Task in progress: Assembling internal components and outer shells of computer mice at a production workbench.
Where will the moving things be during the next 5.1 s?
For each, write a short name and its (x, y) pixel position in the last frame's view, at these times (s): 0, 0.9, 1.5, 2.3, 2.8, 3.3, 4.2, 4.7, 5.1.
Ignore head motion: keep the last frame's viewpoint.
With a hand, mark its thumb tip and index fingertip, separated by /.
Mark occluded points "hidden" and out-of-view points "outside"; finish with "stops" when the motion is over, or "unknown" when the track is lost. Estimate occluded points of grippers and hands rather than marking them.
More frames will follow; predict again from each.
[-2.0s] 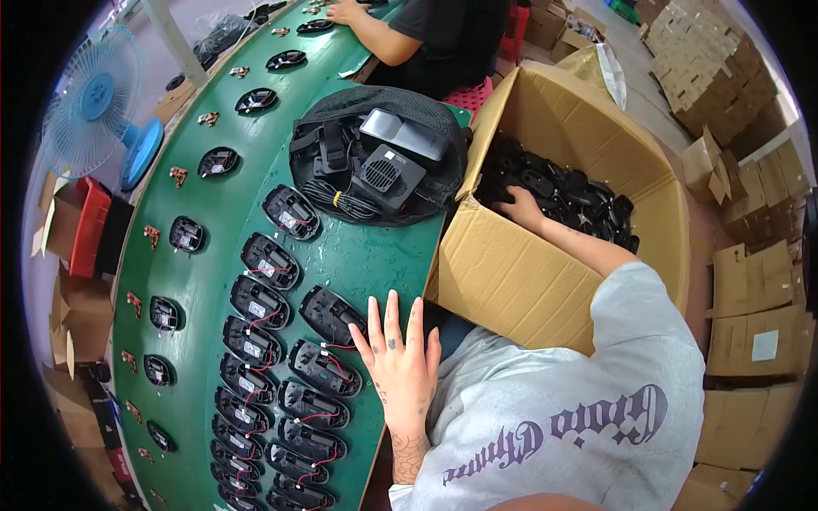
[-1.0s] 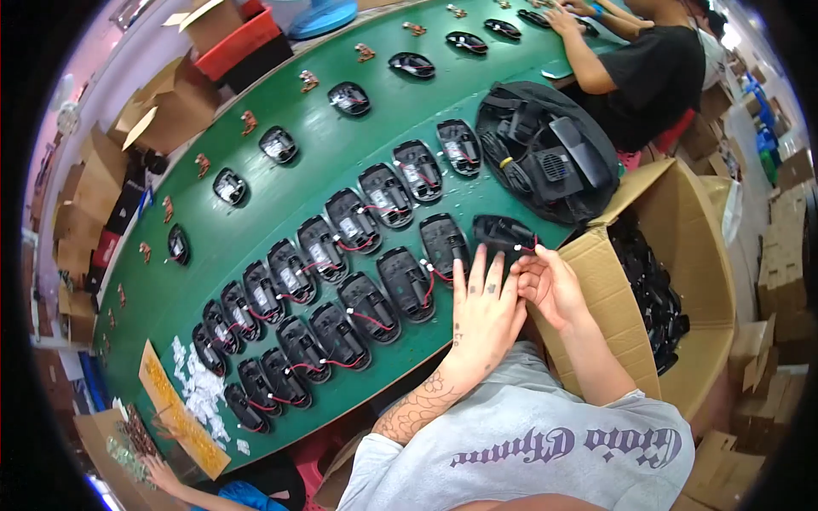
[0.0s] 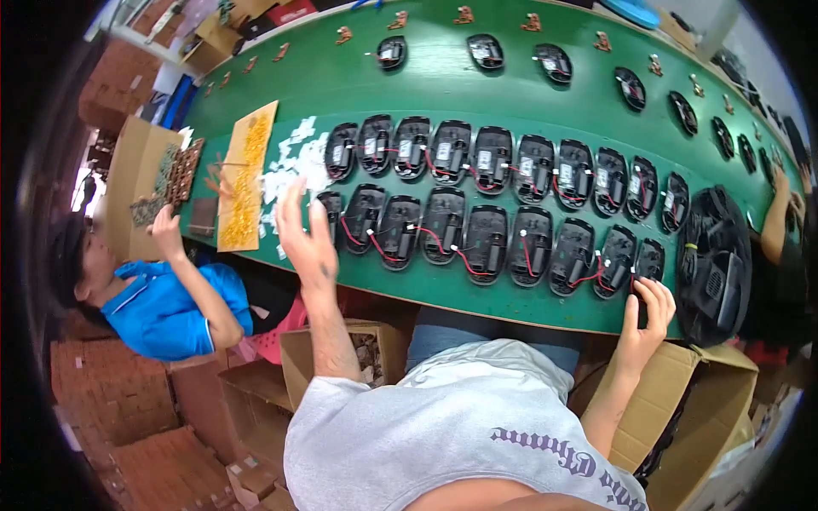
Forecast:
handful of clear plastic lenses: (284, 185) (290, 152) (277, 149) (420, 279) (526, 367) (537, 373) hidden hidden hidden
clear plastic lens: hidden hidden hidden hidden hidden hidden (675, 234) (661, 253) (657, 257)
left hand: (323, 205)/(310, 182) (292, 162)/(289, 158) (277, 139)/(274, 151) (485, 394)/(506, 363) (532, 348)/(544, 357) (545, 353)/(554, 365) (553, 295)/(568, 309) (549, 284)/(567, 297) (546, 281)/(566, 294)
right hand: (634, 299)/(642, 283) (640, 298)/(637, 293) (637, 301)/(634, 296) (486, 382)/(481, 359) (534, 373)/(534, 358) (551, 381)/(555, 368) (677, 247)/(673, 236) (666, 258)/(662, 245) (664, 260)/(660, 246)

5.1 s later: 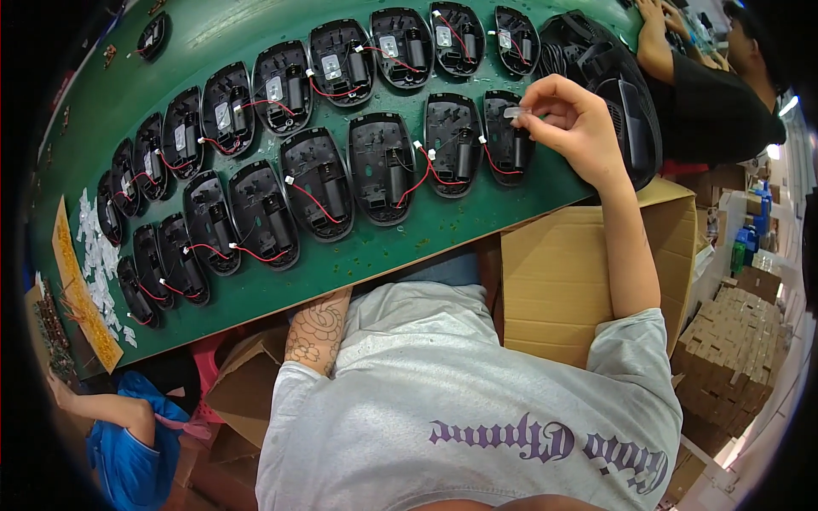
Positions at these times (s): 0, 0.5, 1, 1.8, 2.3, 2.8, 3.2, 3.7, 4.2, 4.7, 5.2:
handful of clear plastic lenses: hidden hidden hidden hidden (439, 311) (438, 307) hidden hidden hidden hidden (415, 299)
clear plastic lens: (514, 115) (511, 117) (495, 133) stops
clear plastic lens: hidden hidden hidden hidden hidden (460, 276) (461, 283) (463, 137) (438, 138) stops
left hand: (393, 196)/(424, 197) (390, 194)/(421, 193) (387, 193)/(419, 190) (383, 209)/(417, 202) (435, 260)/(482, 264) (441, 268)/(472, 284) (452, 282)/(458, 303) (430, 248)/(445, 264) (365, 210)/(390, 209) (381, 212)/(407, 215) (413, 265)/(447, 261)
right hand: (526, 115)/(513, 99) (522, 119)/(506, 100) (509, 136)/(501, 120) (514, 136)/(501, 123) (473, 300)/(461, 288) (479, 275)/(471, 265) (478, 288)/(465, 275) (476, 149)/(469, 136) (452, 129)/(452, 121) (468, 134)/(451, 125) (463, 315)/(445, 303)

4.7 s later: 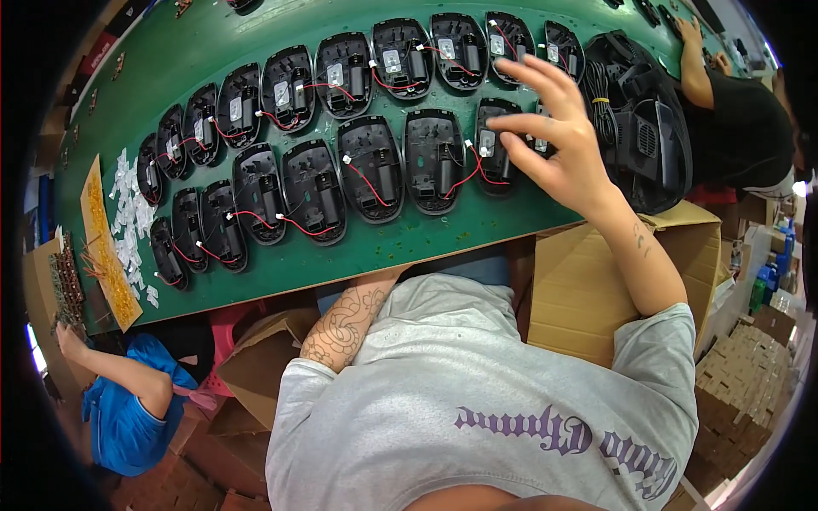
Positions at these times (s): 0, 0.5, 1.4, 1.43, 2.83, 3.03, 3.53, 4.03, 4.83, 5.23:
handful of clear plastic lenses: hidden (447, 290) hidden hidden hidden (436, 297) (434, 306) (422, 302) hidden hidden
clear plastic lens: hidden hidden (464, 271) (466, 277) (420, 158) stops
clear plastic lens: hidden hidden hidden hidden hidden hidden hidden (431, 259) (367, 157) (358, 172)
left hand: (422, 204)/(446, 210) (449, 257)/(482, 257) (453, 272)/(467, 285) (453, 277)/(467, 289) (441, 238)/(450, 254) (433, 263)/(457, 280) (420, 248)/(466, 244) (408, 258)/(442, 273) (453, 267)/(465, 280) (439, 257)/(456, 269)
right hand: (517, 136)/(502, 126) (493, 310)/(477, 295) (481, 274)/(471, 266) (480, 272)/(471, 263) (459, 168)/(438, 161) (471, 221)/(449, 215) (471, 298)/(443, 280) (469, 262)/(449, 251) (384, 148)/(375, 136) (386, 164)/(373, 155)

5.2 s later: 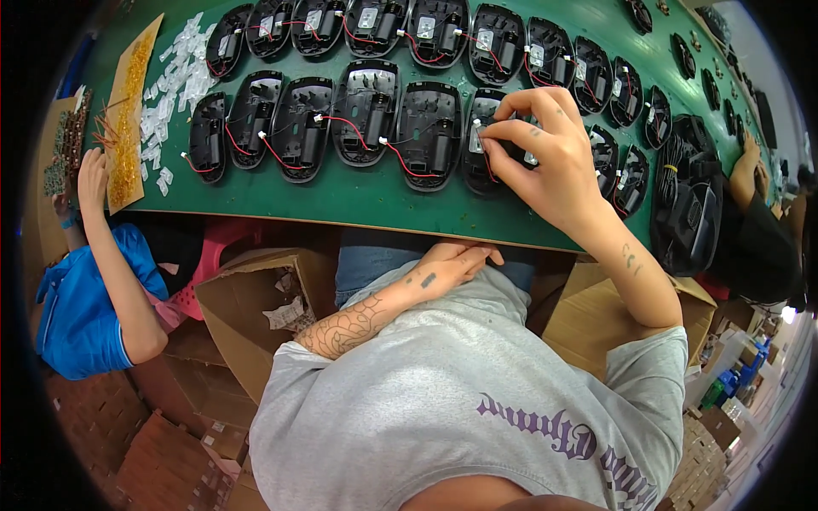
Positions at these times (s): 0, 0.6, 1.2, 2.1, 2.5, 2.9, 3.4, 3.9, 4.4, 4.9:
handful of clear plastic lenses: hidden (458, 293) (459, 287) (452, 283) (446, 284) (440, 284) (432, 285) (426, 286) (424, 278) (419, 256)
clear plastic lens: hidden hidden (484, 272) (484, 178) (420, 119) (421, 133) stops
clear plastic lens: hidden hidden hidden hidden hidden hidden hidden hidden (381, 96) (366, 107)
left hand: (489, 248)/(498, 264) (464, 242)/(502, 255) (453, 240)/(506, 265) (471, 255)/(505, 260) (460, 216)/(474, 242) (459, 216)/(473, 243) (442, 256)/(483, 263) (407, 229)/(477, 237) (430, 235)/(489, 259) (429, 222)/(471, 238)
right hand: (499, 143)/(494, 129) (503, 277)/(484, 270) (511, 282)/(501, 261) (507, 199)/(499, 181) (443, 111)/(440, 98) (445, 122)/(433, 109) (470, 270)/(451, 252) (454, 279)/(443, 253) (407, 98)/(406, 90) (377, 91)/(379, 79)

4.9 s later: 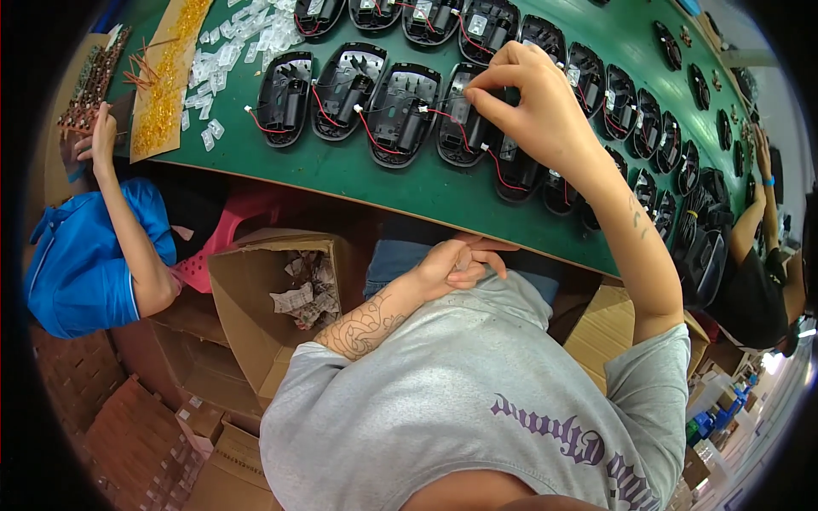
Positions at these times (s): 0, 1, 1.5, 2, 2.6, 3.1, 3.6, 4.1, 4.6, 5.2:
handful of clear plastic lenses: (463, 259) (462, 295) (455, 298) hidden hidden (438, 264) (432, 259) (432, 264) (444, 257) (406, 259)
clear plastic lens: hidden hidden hidden (417, 130) (386, 107) (381, 106) (384, 118) stops
left hand: (479, 228)/(513, 249) (466, 236)/(516, 249) (466, 232)/(521, 244) (472, 224)/(501, 245) (458, 209)/(465, 229) (455, 215)/(484, 232) (433, 214)/(471, 226) (430, 217)/(463, 217) (443, 225)/(473, 231) (374, 238)/(412, 241)
right hand: (475, 96)/(476, 85) (493, 295)/(474, 272) (481, 314)/(467, 290) (449, 141)/(449, 119) (414, 95)/(404, 84) (465, 190)/(435, 175) (413, 139)/(396, 100) (453, 290)/(427, 265) (466, 280)/(445, 268) (432, 265)/(421, 244)

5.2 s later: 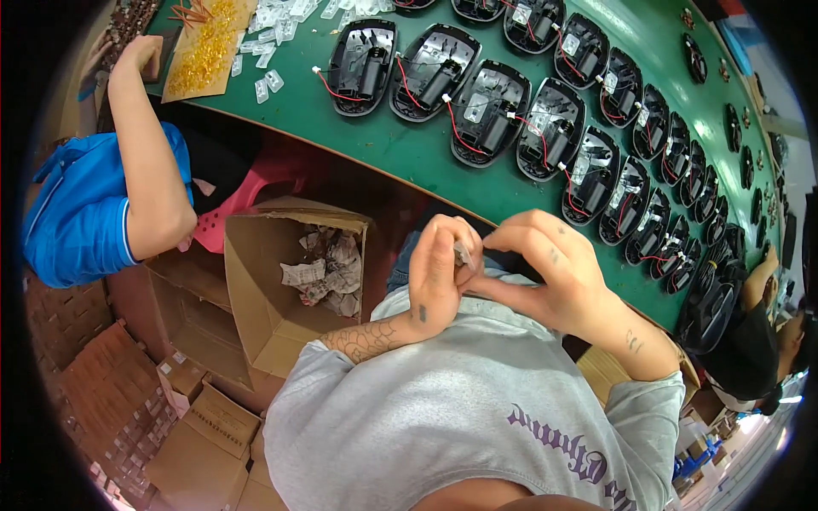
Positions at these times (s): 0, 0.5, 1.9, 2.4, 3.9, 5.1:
handful of clear plastic lenses: (463, 259) hidden (438, 223) hidden hidden hidden
clear plastic lens: (461, 253) (433, 38) (423, 71) (425, 64) stops
clear plastic lens: hidden hidden (437, 224) hidden (356, 54) (346, 65)
left hand: (437, 232)/(469, 243) (476, 238)/(491, 247) (417, 198)/(449, 210) (355, 173)/(425, 124) (315, 201)/(314, 174) (309, 76)/(301, 61)
right hand: (489, 271)/(487, 249) (462, 40)/(465, 32) (452, 73)/(433, 59) (442, 195)/(422, 172) (374, 61)/(363, 57) (632, 233)/(616, 211)

